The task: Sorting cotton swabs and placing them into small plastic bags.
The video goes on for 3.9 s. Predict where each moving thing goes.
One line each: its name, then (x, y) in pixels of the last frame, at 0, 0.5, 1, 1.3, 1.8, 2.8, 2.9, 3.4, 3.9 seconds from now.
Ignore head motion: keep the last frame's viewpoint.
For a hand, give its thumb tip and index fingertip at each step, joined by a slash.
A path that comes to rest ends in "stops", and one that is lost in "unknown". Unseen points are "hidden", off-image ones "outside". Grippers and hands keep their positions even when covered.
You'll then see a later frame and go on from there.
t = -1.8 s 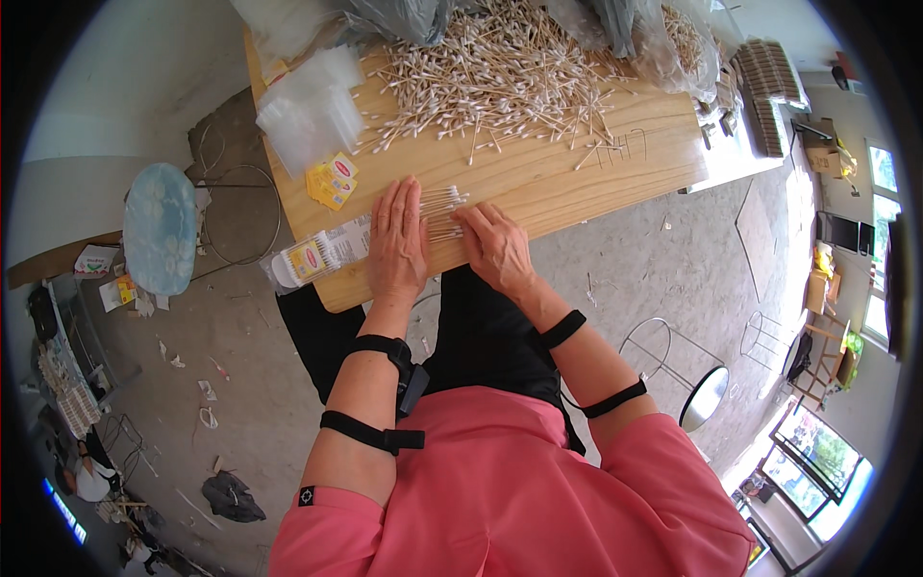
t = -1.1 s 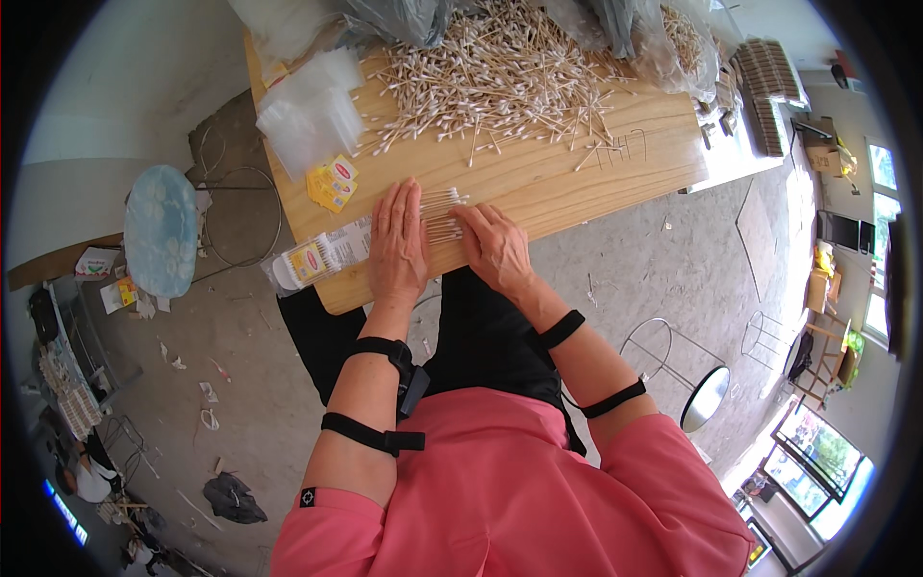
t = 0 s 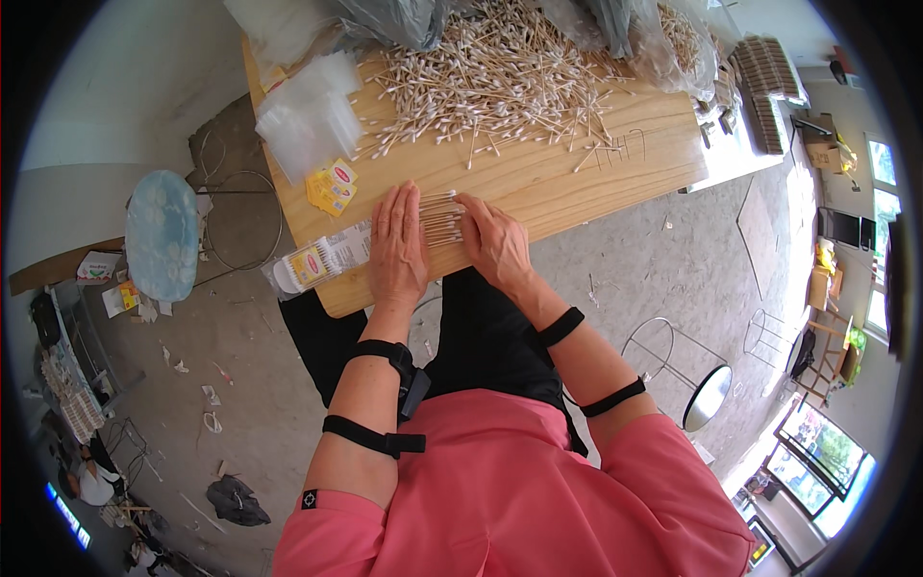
bunch of wooden cotton swabs: (437, 221) (437, 221) (439, 218) (437, 220) (438, 219) (426, 225) (424, 223) (373, 236) (374, 233)
left hand: (419, 225)/(413, 183) (418, 225)/(414, 183) (422, 227)/(428, 192) (428, 228)/(431, 195) (429, 227)/(427, 195) (387, 211)/(366, 181) (393, 210)/(374, 179) (340, 229)/(321, 200) (406, 301)/(372, 255)
right hand: (468, 218)/(461, 197) (467, 218)/(460, 199) (460, 207)/(455, 190) (446, 178)/(446, 172) (446, 187)/(450, 182) (456, 200)/(448, 179) (462, 201)/(452, 179) (396, 219)/(379, 197) (384, 252)/(374, 204)

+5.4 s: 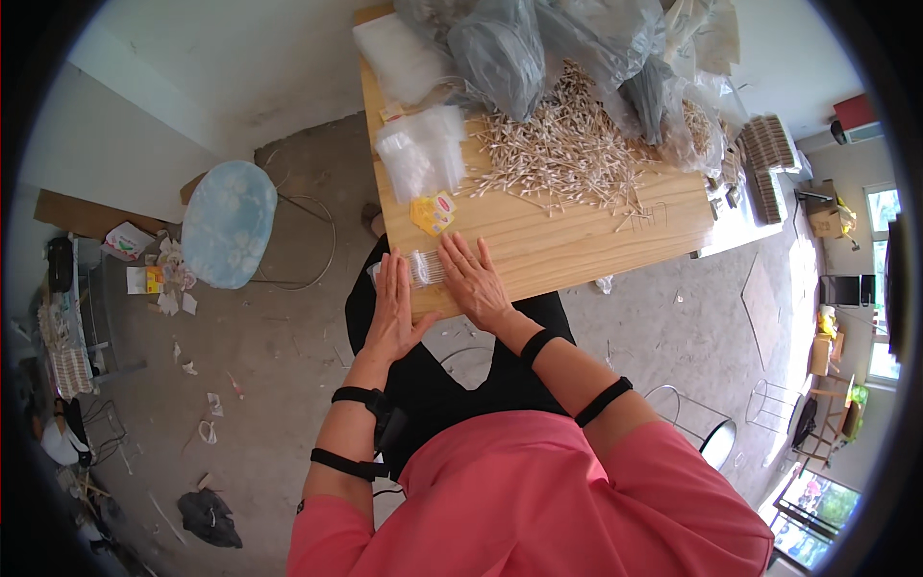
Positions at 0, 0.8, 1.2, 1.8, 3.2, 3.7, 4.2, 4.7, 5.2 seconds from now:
bunch of wooden cotton swabs: (441, 265) (442, 264) (430, 271) (391, 278) hidden hidden hidden hidden hidden
left hand: (436, 315)/(403, 258) (433, 311)/(401, 255) (372, 265)/(379, 268) (352, 270)/(349, 264) (504, 262)/(504, 257) (509, 278)/(510, 272) (507, 278)/(510, 253) stops
right hand: (450, 282)/(443, 247) (456, 267)/(448, 239) (448, 253)/(435, 237) (475, 233)/(472, 224) (552, 231)/(555, 224) (555, 241)/(558, 238) (512, 208)/(526, 215) (537, 237)/(539, 230) (626, 225)/(629, 209)

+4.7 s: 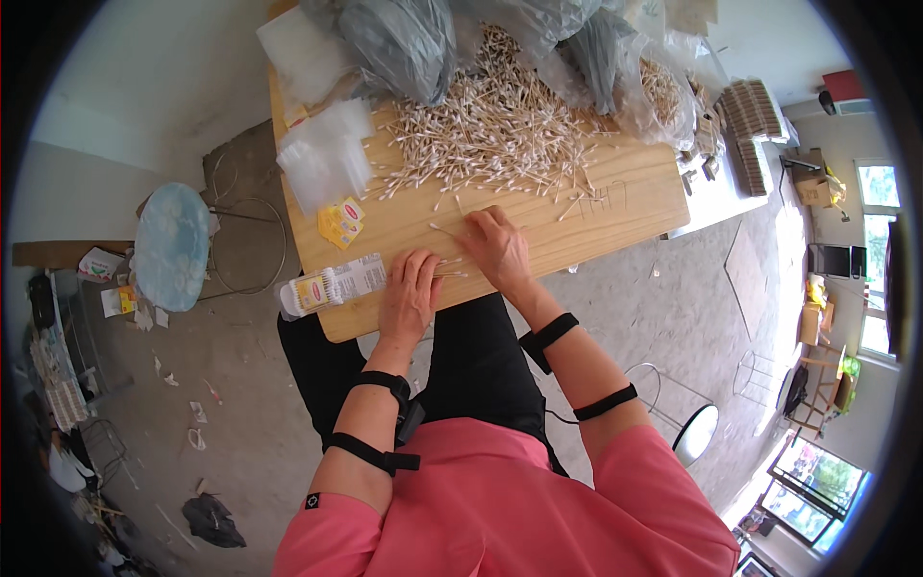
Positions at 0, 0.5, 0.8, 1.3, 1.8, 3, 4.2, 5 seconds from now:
left hand: (437, 280)/(437, 255) (433, 285)/(435, 255) (431, 286)/(434, 256) (437, 282)/(436, 256) (437, 282)/(436, 256) (438, 281)/(436, 247) (440, 281)/(429, 242) (441, 278)/(419, 233)
right hand: (468, 233)/(471, 224) (579, 210)/(581, 191) (527, 220)/(526, 215) (479, 244)/(481, 240) (474, 251)/(476, 245) (467, 241)/(466, 235) (489, 232)/(489, 226) (451, 229)/(446, 221)

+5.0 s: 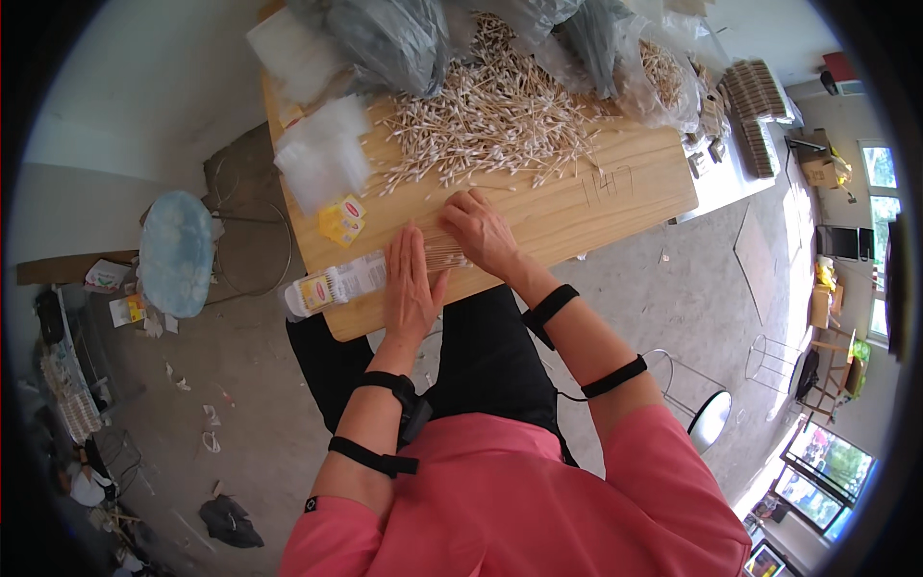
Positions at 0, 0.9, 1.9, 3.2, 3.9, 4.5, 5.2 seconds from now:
bunch of wooden cotton swabs: (444, 252) (412, 257) (384, 261) (382, 264) (359, 275) (354, 281) (327, 289)
left hand: (444, 272)/(418, 228) (392, 248)/(373, 218) (409, 327)/(381, 281) (369, 321)/(324, 270) (375, 326)/(324, 273) (301, 283)/(317, 291) (297, 303)/(306, 298)
right hand: (451, 222)/(445, 214) (433, 236)/(420, 220) (394, 275)/(390, 233) (403, 275)/(389, 240) (363, 292)/(348, 256) (370, 254)/(355, 237) (338, 265)/(321, 253)

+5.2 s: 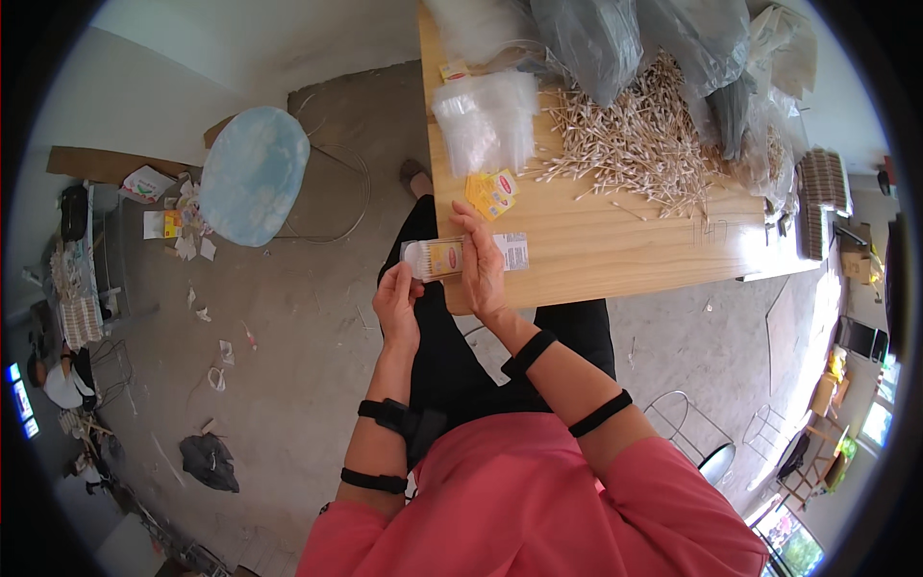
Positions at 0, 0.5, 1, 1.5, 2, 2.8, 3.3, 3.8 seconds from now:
left hand: (402, 263)/(409, 260) (411, 256)/(421, 253) (430, 256)/(434, 250) (423, 257)/(425, 250) (433, 254)/(435, 247) (440, 254)/(442, 254) (430, 251)/(430, 248) (424, 253)/(430, 247)
right hand: (469, 236)/(455, 219) (464, 243)/(451, 221) (465, 243)/(452, 221) (465, 246)/(453, 221) (466, 243)/(454, 222) (454, 242)/(443, 215) (467, 261)/(464, 235) (456, 259)/(465, 240)

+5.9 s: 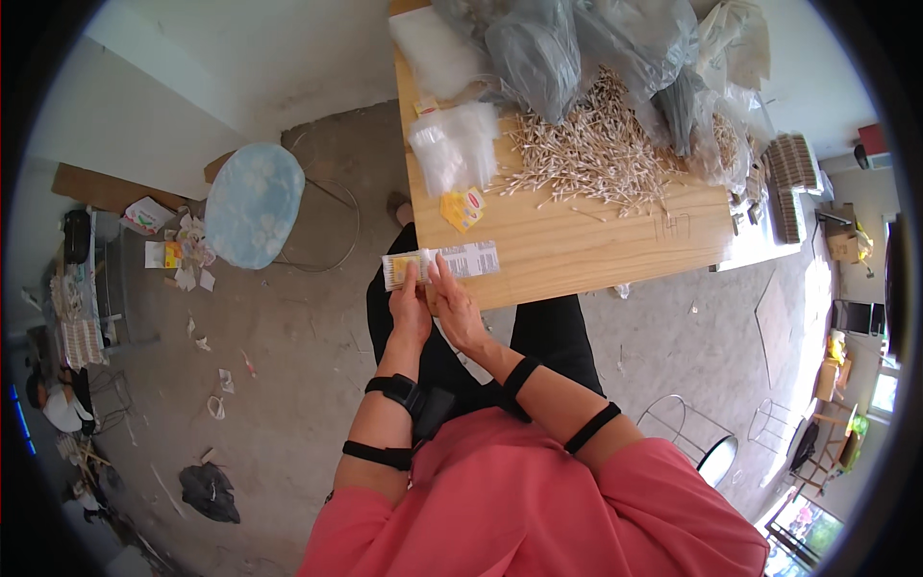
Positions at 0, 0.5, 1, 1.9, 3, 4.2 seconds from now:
left hand: (406, 263)/(417, 258) (405, 262)/(414, 257) (404, 264)/(415, 258) (401, 264)/(414, 259) (398, 263)/(410, 257) (382, 260)/(397, 250)
right hand: (439, 293)/(442, 255) (436, 266)/(451, 247) (444, 282)/(439, 247) (443, 291)/(444, 256) (438, 281)/(438, 244) (511, 298)/(506, 274)

